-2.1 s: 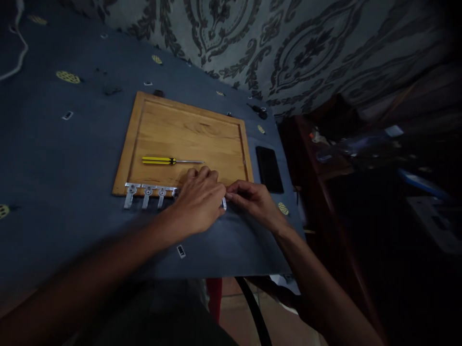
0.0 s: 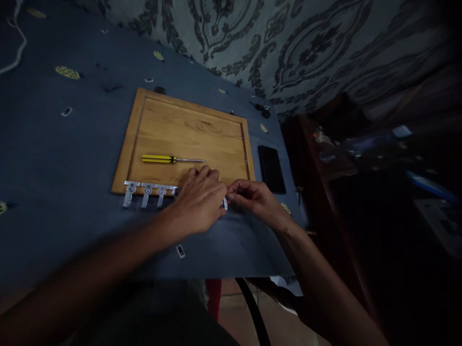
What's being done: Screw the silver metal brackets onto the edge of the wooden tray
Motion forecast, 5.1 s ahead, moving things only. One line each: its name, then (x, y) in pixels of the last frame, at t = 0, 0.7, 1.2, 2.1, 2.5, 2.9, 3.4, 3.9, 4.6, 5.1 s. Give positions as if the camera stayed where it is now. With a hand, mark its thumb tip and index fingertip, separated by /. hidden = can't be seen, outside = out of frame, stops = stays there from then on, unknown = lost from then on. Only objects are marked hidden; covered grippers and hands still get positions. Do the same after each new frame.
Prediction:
left hand: (224, 209)/(219, 199) (224, 208)/(219, 198) (224, 208)/(217, 199) (220, 204)/(216, 194) (218, 205)/(217, 195) (218, 205)/(215, 194) (219, 205)/(215, 194) (221, 203)/(220, 186) (204, 226)/(212, 196) (204, 230)/(210, 209)
right hand: (224, 196)/(226, 198) (223, 194)/(227, 199) (226, 203)/(223, 203) (227, 212)/(223, 213) (225, 215)/(219, 200) (235, 224)/(222, 213) (232, 206)/(220, 192) (231, 205)/(217, 191) stops

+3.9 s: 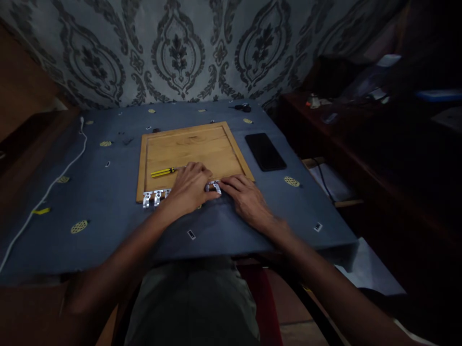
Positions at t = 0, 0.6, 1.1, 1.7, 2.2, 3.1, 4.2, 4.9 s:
left hand: (215, 190)/(212, 179) (210, 214)/(212, 190) (210, 217)/(214, 202) (214, 221)/(213, 201) (206, 221)/(213, 189) (218, 210)/(216, 209) (216, 182)/(211, 184) (218, 183)/(213, 185)

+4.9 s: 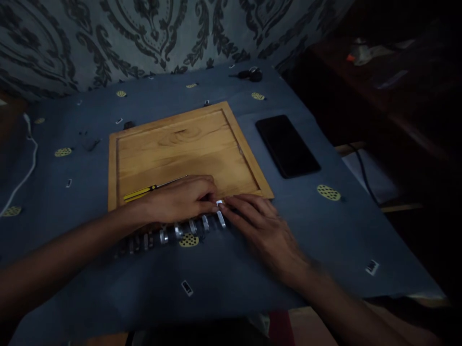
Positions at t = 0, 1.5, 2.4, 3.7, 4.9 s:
left hand: (218, 206)/(210, 210) (223, 226)/(212, 206) (219, 224)/(213, 208) (223, 224)/(214, 207) (182, 244)/(173, 222)
right hand: (235, 220)/(211, 206) (233, 223)/(213, 204) (235, 225)/(214, 209) (235, 222)/(215, 205) (247, 219)/(214, 207)

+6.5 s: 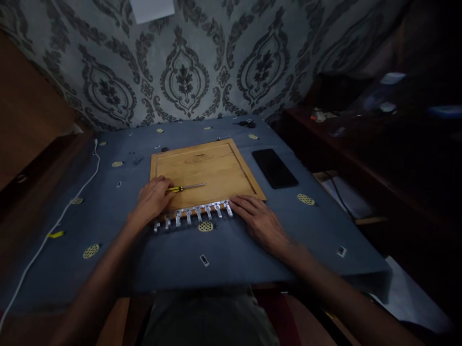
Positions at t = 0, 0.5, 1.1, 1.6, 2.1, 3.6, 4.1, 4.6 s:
yellow-handled screwdriver: (180, 188) (187, 162) (226, 175) hidden hidden (239, 171) hidden hidden
left hand: (172, 191)/(173, 190) (179, 162)/(177, 162) (225, 167)/(231, 163) (231, 177)/(236, 177) (229, 176)/(236, 178) (238, 177)/(241, 173) (234, 174)/(234, 180) (232, 183)/(237, 185)

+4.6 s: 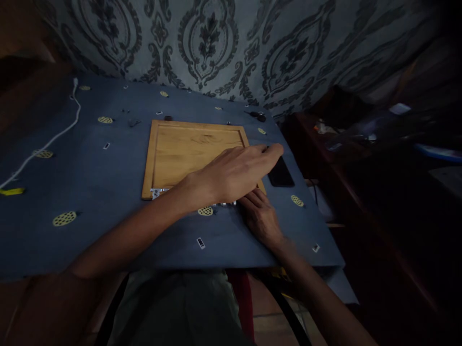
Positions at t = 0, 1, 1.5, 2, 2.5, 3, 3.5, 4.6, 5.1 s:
left hand: (256, 171)/(264, 174) (258, 168)/(261, 172) (258, 170)/(260, 171) (250, 171)/(260, 176) (247, 167)/(268, 162) (255, 164)/(264, 165) (270, 165)/(267, 165) (260, 161)/(275, 158) (259, 158)/(272, 159)

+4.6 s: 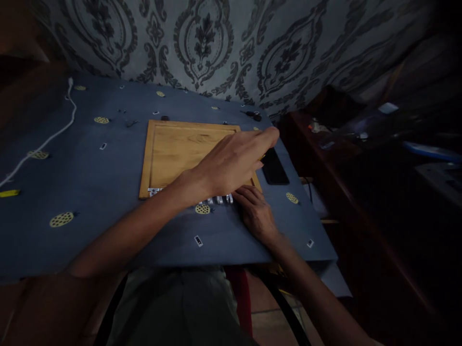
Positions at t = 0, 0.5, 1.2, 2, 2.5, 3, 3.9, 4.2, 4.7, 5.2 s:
left hand: (255, 160)/(268, 157) (253, 156)/(265, 157) (258, 160)/(260, 161) (257, 163)/(261, 165) (259, 159)/(260, 165) (260, 158)/(260, 164) (263, 162)/(264, 170) (257, 160)/(264, 173) (261, 156)/(263, 166) (264, 157)/(263, 168)

